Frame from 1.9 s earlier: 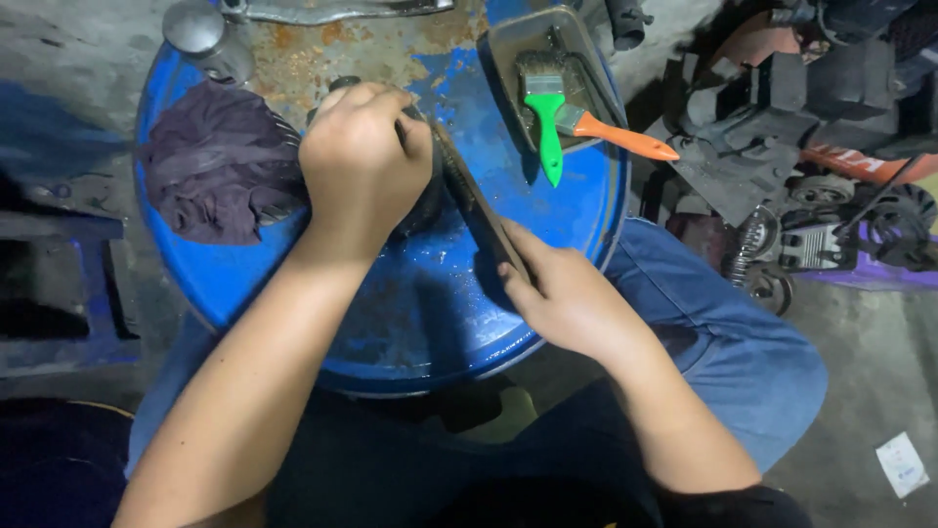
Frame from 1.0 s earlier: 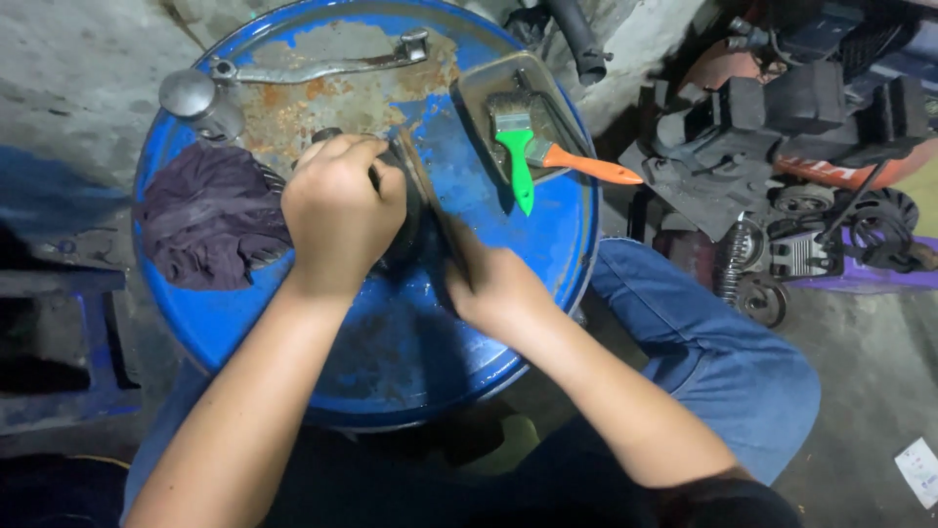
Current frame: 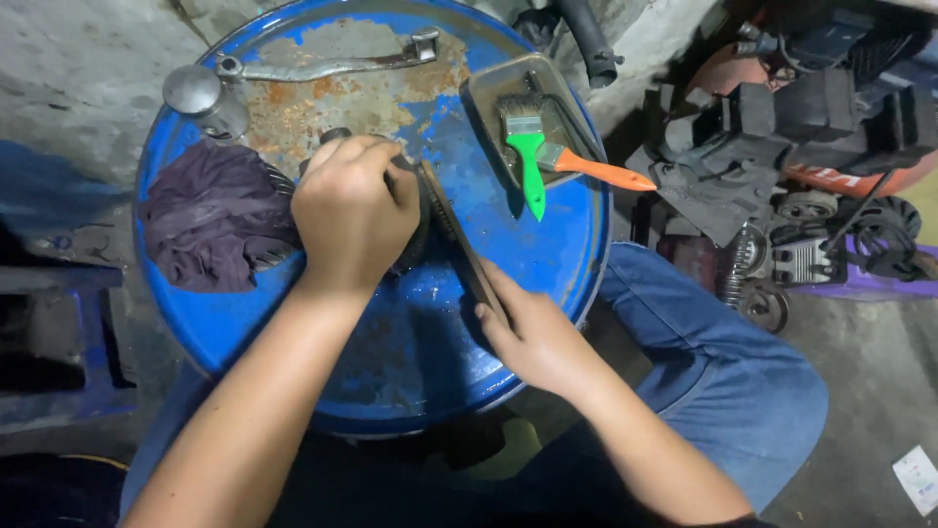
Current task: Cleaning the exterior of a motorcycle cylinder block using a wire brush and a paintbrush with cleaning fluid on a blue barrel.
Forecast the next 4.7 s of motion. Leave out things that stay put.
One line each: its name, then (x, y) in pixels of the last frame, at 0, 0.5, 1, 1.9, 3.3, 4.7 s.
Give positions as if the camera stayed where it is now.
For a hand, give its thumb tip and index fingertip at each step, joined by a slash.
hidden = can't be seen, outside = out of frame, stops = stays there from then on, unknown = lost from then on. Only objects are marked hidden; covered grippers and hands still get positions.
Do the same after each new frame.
wooden-handled wire brush: (463, 246) (431, 192) (430, 190) (449, 222) (459, 241) (479, 108)
grey metal motorcycle cylinder block: (375, 213) (373, 212) (370, 215) (369, 213) (370, 208) (354, 194)
left hand: (389, 165)/(399, 148) (391, 164)/(398, 154) (386, 164)/(399, 155) (393, 163)/(402, 156) (393, 163)/(405, 153) (369, 196)/(360, 147)
right hand: (473, 305)/(469, 257) (445, 255)/(438, 204) (439, 253)/(440, 204) (461, 284)/(462, 237) (474, 309)/(474, 256) (539, 165)/(496, 126)

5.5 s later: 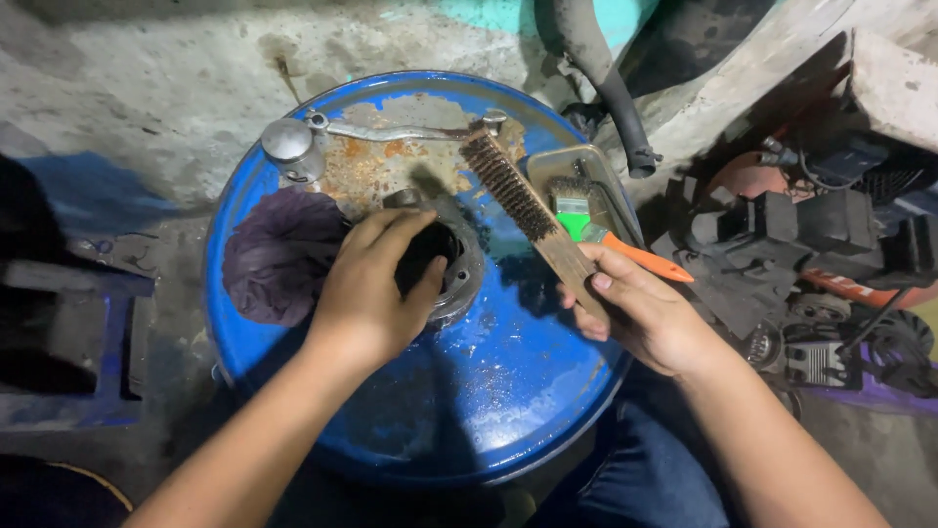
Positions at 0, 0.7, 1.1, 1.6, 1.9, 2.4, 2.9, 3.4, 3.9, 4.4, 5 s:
wooden-handled wire brush: (539, 227) (546, 310) (507, 289) (510, 266) (505, 281) (516, 264) (531, 248) stops
left hand: (434, 258)/(432, 211) (424, 238)/(426, 203) (456, 228)/(454, 190) (467, 248)/(459, 209) (466, 247)/(461, 210) (462, 246)/(461, 210) stops
right hand: (600, 277)/(562, 252) (595, 323)/(581, 291) (531, 280)/(532, 257) (516, 280)/(527, 227) (501, 300)/(521, 250) (516, 284)/(538, 234) (533, 269)/(554, 219) (531, 264)/(548, 212) (537, 269)/(559, 223) (530, 276)/(552, 228) (537, 264)/(556, 219)

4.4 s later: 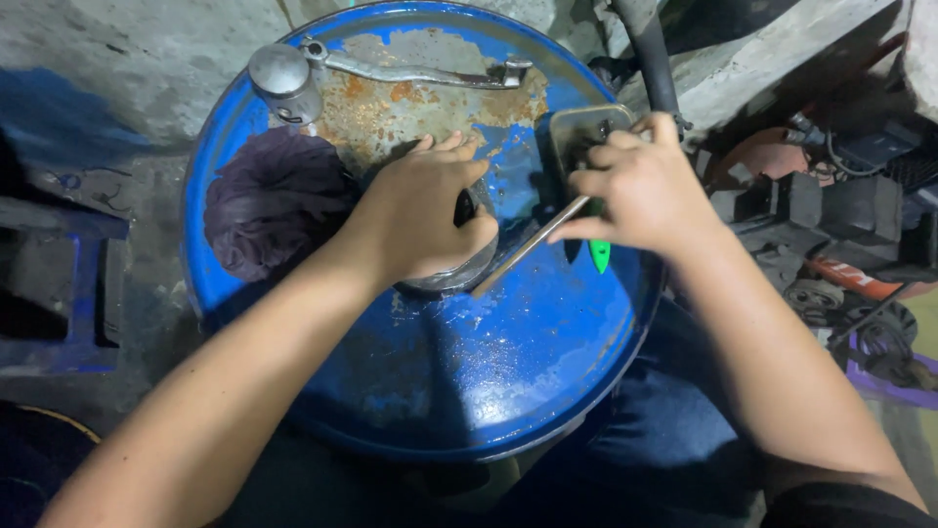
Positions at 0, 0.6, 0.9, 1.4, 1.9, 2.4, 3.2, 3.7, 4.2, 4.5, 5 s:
wooden-handled wire brush: (557, 220) (561, 214) (528, 245) (524, 250) (543, 240) (576, 206) (576, 195) (579, 234) (585, 231) (566, 245) (528, 157)
left hand: (483, 214)/(485, 169) (479, 212)/(487, 166) (482, 214)/(488, 168) (483, 214)/(488, 167) (484, 211)/(487, 164) (482, 215)/(490, 157) (480, 218)/(502, 170) (480, 220)/(505, 167) (481, 218)/(502, 169) (484, 209)/(492, 172) (484, 210)/(478, 110)
right hand: (550, 245)/(578, 194) (558, 232)/(583, 185) (526, 261)/(551, 214) (519, 271)/(545, 223) (534, 262)/(559, 213) (563, 230)/(600, 176) (554, 205)/(605, 162) (552, 247)/(576, 207) (641, 165)/(644, 124) (692, 220)/(584, 190) (569, 83)/(551, 143)

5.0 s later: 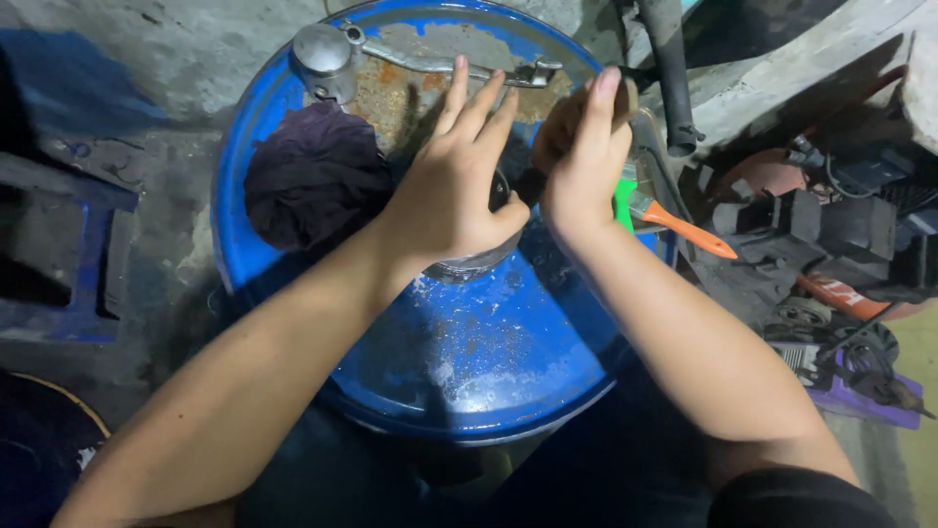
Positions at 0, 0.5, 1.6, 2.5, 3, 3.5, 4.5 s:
wooden-handled wire brush: (564, 144) (557, 161) (545, 117) (571, 204) (571, 235) (577, 221) (605, 233)
grey metal motorcycle cylinder block: (469, 214) (466, 210) (464, 210) (466, 211) (465, 218) (463, 221) (479, 234)
left hand: (516, 194)/(519, 97) (518, 194)/(511, 89) (518, 188)/(494, 67) (518, 187)/(498, 97) (515, 190)/(505, 125) (511, 187)/(517, 161) (546, 265)/(539, 187)
right hand: (612, 75)/(586, 132) (598, 99)/(573, 158) (599, 42)/(558, 91) (643, 155)/(583, 193) (663, 170)/(606, 214) (631, 182)/(580, 209) (691, 195)/(615, 218)

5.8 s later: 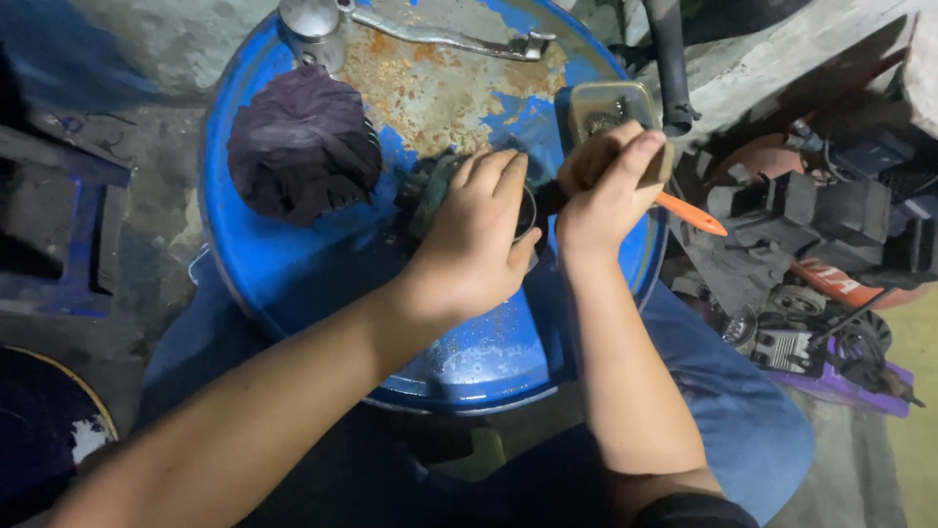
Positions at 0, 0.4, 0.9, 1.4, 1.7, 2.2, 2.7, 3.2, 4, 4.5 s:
wooden-handled wire brush: (586, 179) (597, 261) (594, 258) (649, 273) (672, 273) (697, 222) (692, 220) (695, 229) (562, 186) (558, 192)
grey metal motorcycle cylinder block: (469, 205) (468, 206) (468, 205) (469, 207) (476, 211) (490, 227) (486, 200) stops
left hand: (533, 226)/(524, 157) (535, 224)/(522, 155) (534, 221)/(518, 153) (541, 220)/(522, 152) (542, 221)/(523, 155) (517, 248)/(535, 166) (518, 219)/(513, 133) (508, 225)/(529, 152) (513, 223)/(520, 149) (512, 224)/(516, 149)
right hand: (669, 137)/(600, 171) (677, 239)/(606, 255) (674, 244)/(603, 259) (786, 277)/(691, 275) (826, 268)/(725, 268) (854, 180)/(719, 187) (841, 181)/(731, 196) (833, 207)/(738, 218) (579, 240)/(567, 210) (578, 262)/(548, 218)

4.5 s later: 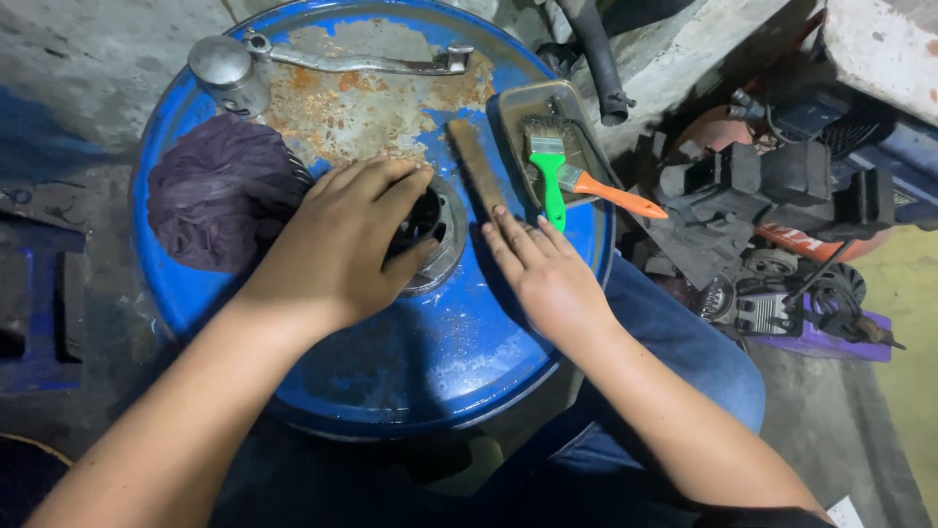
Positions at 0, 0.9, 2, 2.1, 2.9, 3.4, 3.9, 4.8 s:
wooden-handled wire brush: (492, 201) (483, 204) (519, 192) (524, 191) (497, 208) stops
grey metal motorcycle cylinder block: (412, 229) (410, 230) (409, 241) (410, 242) (409, 239) (404, 240) (393, 239) (393, 238)
green-handled paintbrush: (550, 170) (550, 170) (550, 170) (550, 170) (550, 170) (550, 170) (550, 170) (571, 151)
left hand: (435, 243)/(429, 169) (436, 245)/(429, 173) (426, 269)/(446, 199) (425, 274)/(448, 205) (459, 256)/(397, 200) (435, 260)/(405, 197) (405, 267)/(407, 200) (444, 245)/(441, 187)
right hand: (524, 266)/(485, 228) (513, 270)/(478, 238) (536, 242)/(538, 195) (542, 244)/(539, 192) (501, 273)/(525, 265) (495, 280)/(529, 267) (521, 246)/(556, 218) (576, 154)/(570, 143)

